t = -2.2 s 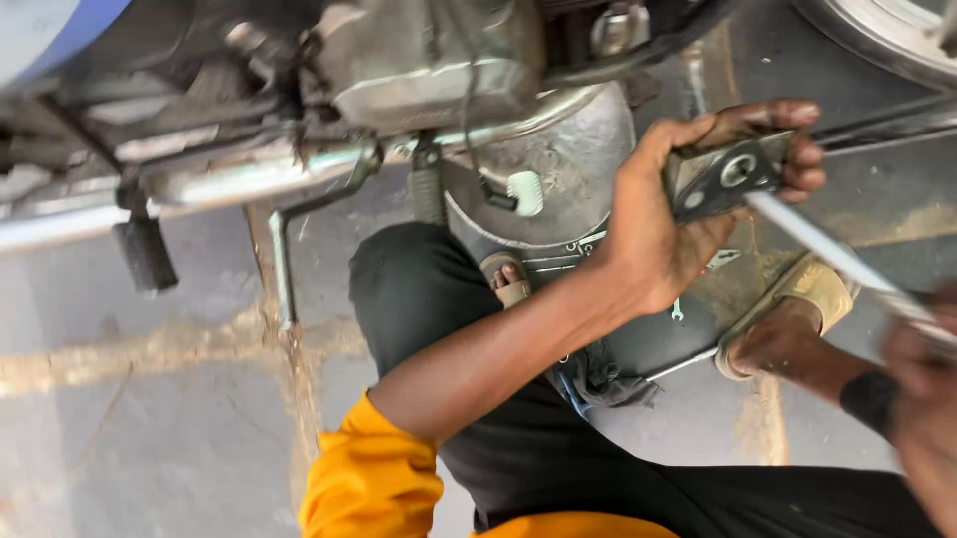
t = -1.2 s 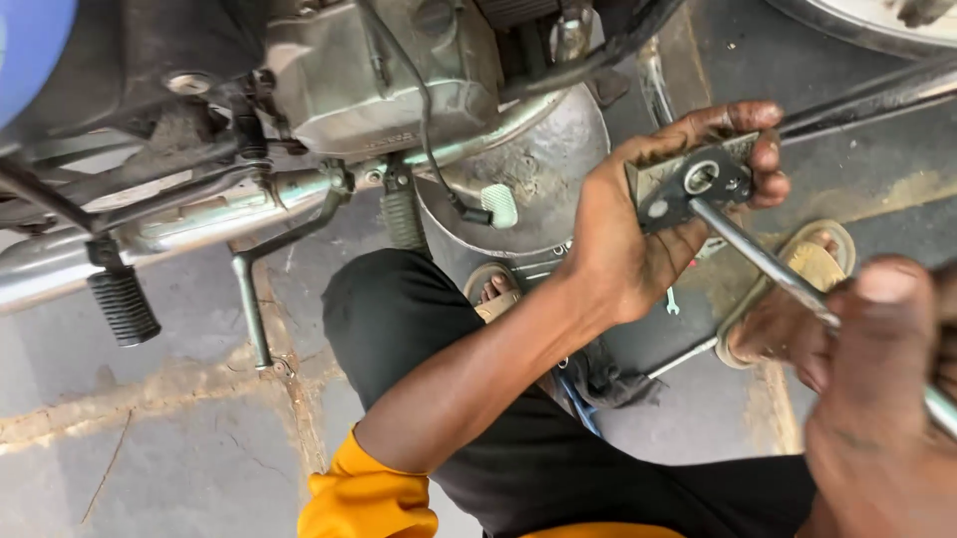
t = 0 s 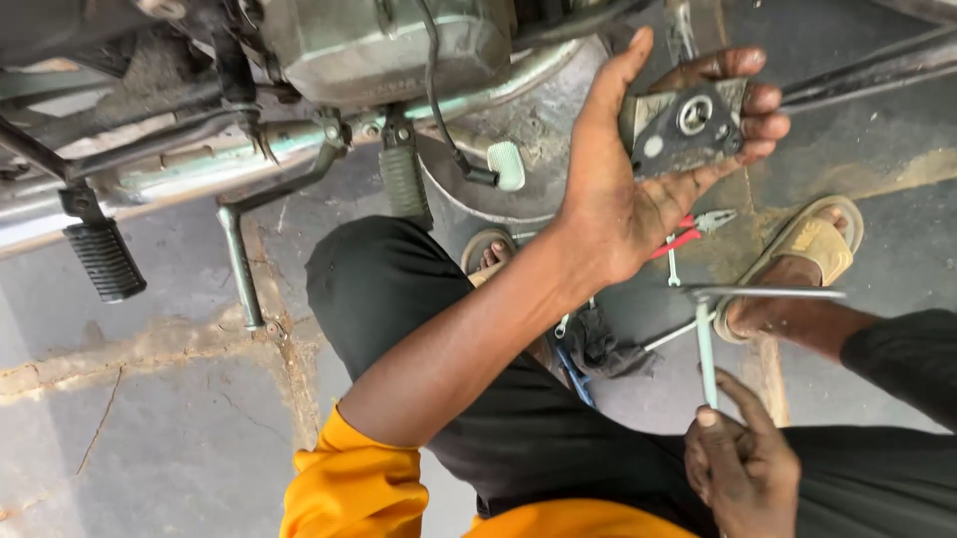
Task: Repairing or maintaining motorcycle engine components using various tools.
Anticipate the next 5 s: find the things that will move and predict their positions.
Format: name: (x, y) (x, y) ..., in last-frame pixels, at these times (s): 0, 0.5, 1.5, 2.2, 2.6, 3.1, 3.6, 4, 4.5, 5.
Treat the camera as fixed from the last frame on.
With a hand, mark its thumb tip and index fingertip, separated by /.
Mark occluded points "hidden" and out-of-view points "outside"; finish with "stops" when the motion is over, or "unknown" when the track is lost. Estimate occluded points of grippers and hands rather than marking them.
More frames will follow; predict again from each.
small metal engine part with black plate: (686, 127) (673, 115) (703, 132) (686, 149) (616, 231) (622, 208) (632, 222) (629, 205) (624, 198) (630, 184)
steel T-handle socket wrench: (704, 321) (894, 347) (903, 389) (861, 349) (739, 279) (717, 286) (710, 284) (673, 259) (679, 262) (720, 282)
left hand: (631, 47)/(750, 77) (630, 40)/(735, 66) (669, 88)/(767, 90) (651, 104)/(745, 122) (597, 206)/(637, 195) (598, 185)/(638, 180) (615, 194)/(653, 182) (614, 196)/(653, 185) (607, 194)/(645, 181) (606, 180)/(645, 169)
right hand: (710, 409)/(705, 374) (820, 461)/(762, 454) (782, 397)/(744, 401) (762, 384)/(722, 394) (742, 362)/(704, 391) (722, 353)/(696, 387) (721, 339)/(708, 382) (716, 345)/(703, 382) (720, 346)/(707, 378) (722, 347)/(712, 379)

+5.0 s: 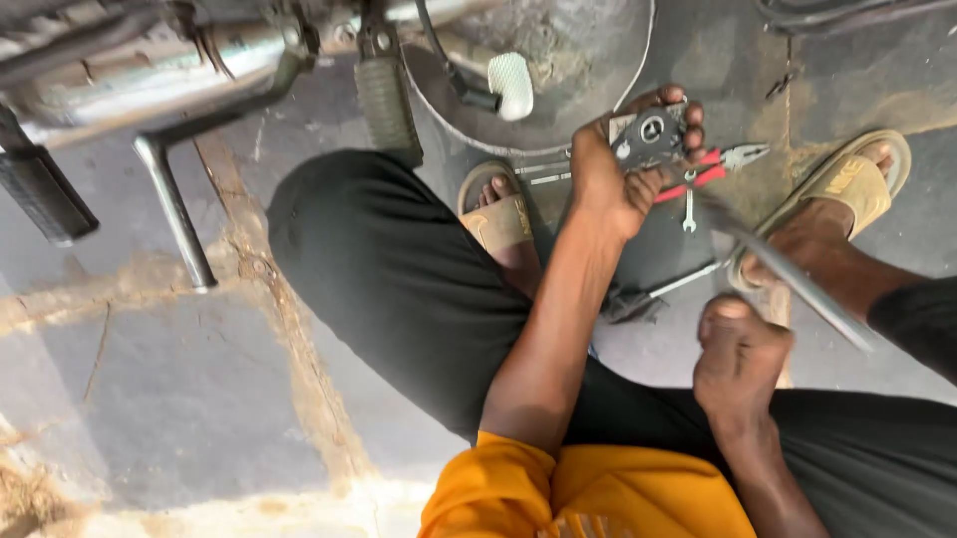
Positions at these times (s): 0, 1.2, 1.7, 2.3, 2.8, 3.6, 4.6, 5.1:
small metal engine part with black plate: (648, 136) (643, 171) (648, 174) (650, 165) (644, 162) (642, 150) (665, 155) (648, 157)
steel T-handle socket wrench: (745, 254) (754, 312) (778, 302) (783, 313) (763, 297) (789, 291) (775, 252) (867, 308)
left hand: (620, 131)/(666, 119) (618, 140)/(678, 123) (614, 144)/(677, 124) (617, 138)/(678, 122) (625, 130)/(679, 113) (622, 120)/(669, 99) (641, 127)/(707, 85) (621, 98)/(664, 118)
right hand: (742, 328)/(725, 360) (727, 323)/(713, 347) (741, 322)/(712, 343) (727, 320)/(713, 344) (738, 327)/(717, 356) (749, 331)/(726, 350) (806, 353)/(757, 379) (815, 359)/(776, 386)

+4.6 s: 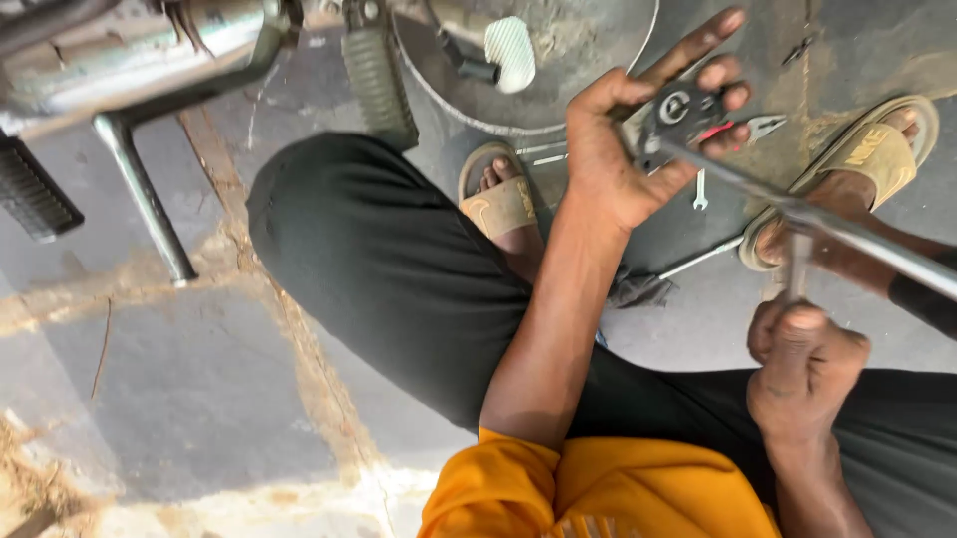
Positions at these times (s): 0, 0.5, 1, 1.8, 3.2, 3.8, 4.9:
small metal engine part with black plate: (677, 118) (658, 120) (624, 144) (606, 147) (611, 88) (642, 101) (711, 145)
steel T-handle socket wrench: (800, 224) (897, 285) (830, 316) (803, 289) (642, 252) stops
red-handled pliers: (728, 134) (728, 134) (728, 134) (728, 134) (728, 134) (727, 164) (773, 275)
left hand: (651, 87)/(727, 35) (628, 53)/(677, 75) (596, 64)/(622, 90) (576, 71)/(609, 92) (581, 81)/(601, 58) (563, 51)/(662, 30) (625, 34)/(790, 89)
right hand: (830, 336)/(772, 362) (840, 342)/(793, 370) (807, 352)/(793, 374) (804, 337)/(784, 368) (641, 223)/(665, 220) (706, 160)/(759, 172) (695, 273)/(728, 246)

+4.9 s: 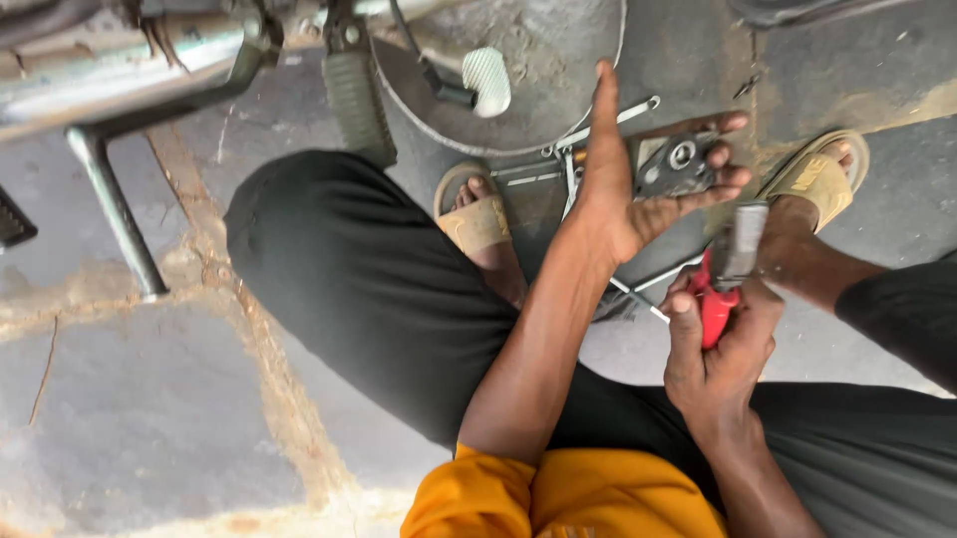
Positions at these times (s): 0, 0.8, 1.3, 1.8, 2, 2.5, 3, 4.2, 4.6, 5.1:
small metal engine part with black plate: (674, 164) (701, 145) (703, 163) (700, 160) (704, 153) (692, 155) (674, 149) (684, 166) (689, 173) (686, 176)
red-handled pliers: (724, 284) (656, 241) (638, 239) (647, 226) (650, 218) (659, 232) (668, 228) (691, 229) (761, 274) (745, 269)
left hand: (592, 60)/(744, 114) (618, 69)/(725, 132) (657, 70)/(745, 140) (657, 61)/(759, 135) (641, 59)/(765, 130) (643, 66)/(756, 131) (652, 84)/(724, 121) (688, 134)/(742, 130) (691, 134)/(745, 133) (679, 135)/(733, 131)
right hand: (663, 285)/(693, 259) (678, 284)/(714, 261) (677, 290)/(685, 270) (668, 271)/(664, 274) (664, 270)/(663, 260) (659, 285)/(651, 285) (668, 279)/(680, 268) (697, 289)/(704, 270) (682, 306)/(694, 288) (667, 309)/(682, 296)

